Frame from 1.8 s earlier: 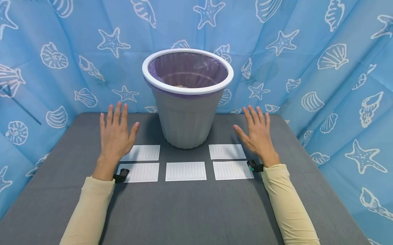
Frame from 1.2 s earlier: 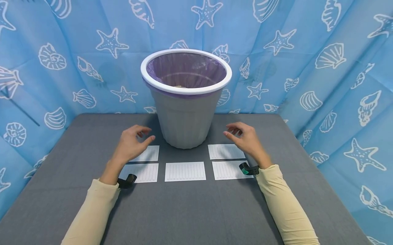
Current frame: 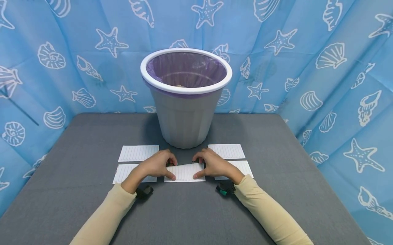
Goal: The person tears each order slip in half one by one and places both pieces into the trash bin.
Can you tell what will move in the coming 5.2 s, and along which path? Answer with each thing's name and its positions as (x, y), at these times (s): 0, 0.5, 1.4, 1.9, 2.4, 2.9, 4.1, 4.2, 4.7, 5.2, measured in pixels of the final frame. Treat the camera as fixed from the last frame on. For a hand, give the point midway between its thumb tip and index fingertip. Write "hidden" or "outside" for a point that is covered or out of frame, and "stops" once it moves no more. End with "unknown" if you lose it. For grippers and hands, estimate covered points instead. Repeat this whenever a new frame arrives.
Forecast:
white lined order slip: (185, 173) (185, 172) (188, 153) (190, 141) (189, 140) (189, 142) (187, 140) (186, 140) (169, 136) (167, 133)
left hand: (180, 173) (182, 170) (186, 146) (191, 133) (191, 132) (191, 132) (186, 129) (185, 128) (175, 121) (173, 117)
right hand: (197, 170) (198, 169) (199, 147) (198, 133) (196, 132) (196, 132) (196, 132) (197, 132) (206, 127) (212, 122)

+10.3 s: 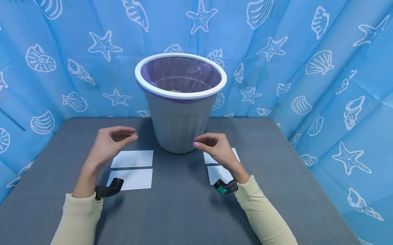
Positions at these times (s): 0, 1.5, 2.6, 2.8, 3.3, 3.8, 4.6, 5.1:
white lined order slip: (131, 179) (131, 182) (144, 168) (151, 163) (175, 144) (187, 144) (187, 147) (186, 143)
left hand: (140, 134) (126, 181) (144, 161) (151, 156) (174, 136) (188, 135) (189, 135) (187, 132)
right hand: (199, 143) (149, 176) (157, 163) (163, 157) (185, 137) (197, 133) stops

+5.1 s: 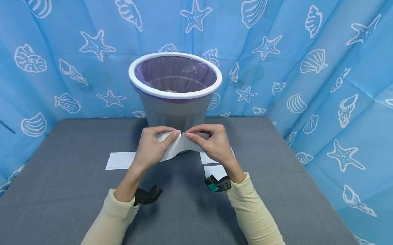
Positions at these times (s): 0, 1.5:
white lined order slip: (181, 144) (150, 120)
left hand: (183, 133) (153, 99)
right hand: (191, 135) (219, 104)

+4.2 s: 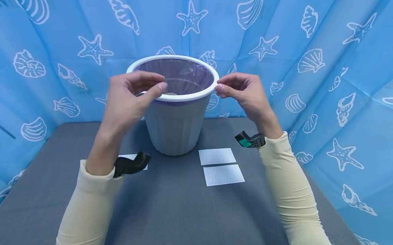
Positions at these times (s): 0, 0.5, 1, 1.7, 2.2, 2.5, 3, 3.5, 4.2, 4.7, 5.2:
white lined order slip: (223, 175) (223, 175) (223, 175) (223, 175) (222, 176) (221, 176) (215, 175) (203, 163) (181, 144) stops
left hand: (169, 82) (180, 126) (200, 145) (215, 167) (215, 174) (214, 175) (212, 170) (205, 155) (182, 137) stops
right hand: (222, 86) (225, 123) (230, 137) (227, 163) (225, 171) (225, 172) (220, 169) (205, 156) (189, 135) stops

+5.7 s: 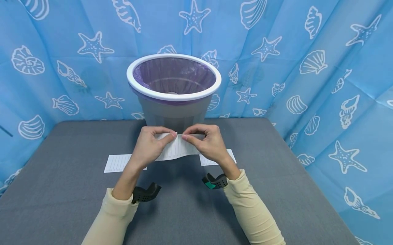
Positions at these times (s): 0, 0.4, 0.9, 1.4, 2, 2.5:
white lined order slip: (178, 147) (177, 142) (159, 141) (153, 137) (138, 78) (158, 43)
left hand: (180, 134) (171, 131) (165, 126) (160, 120) (146, 56) (165, 21)
right hand: (187, 136) (195, 132) (202, 129) (212, 117) (215, 62) (201, 35)

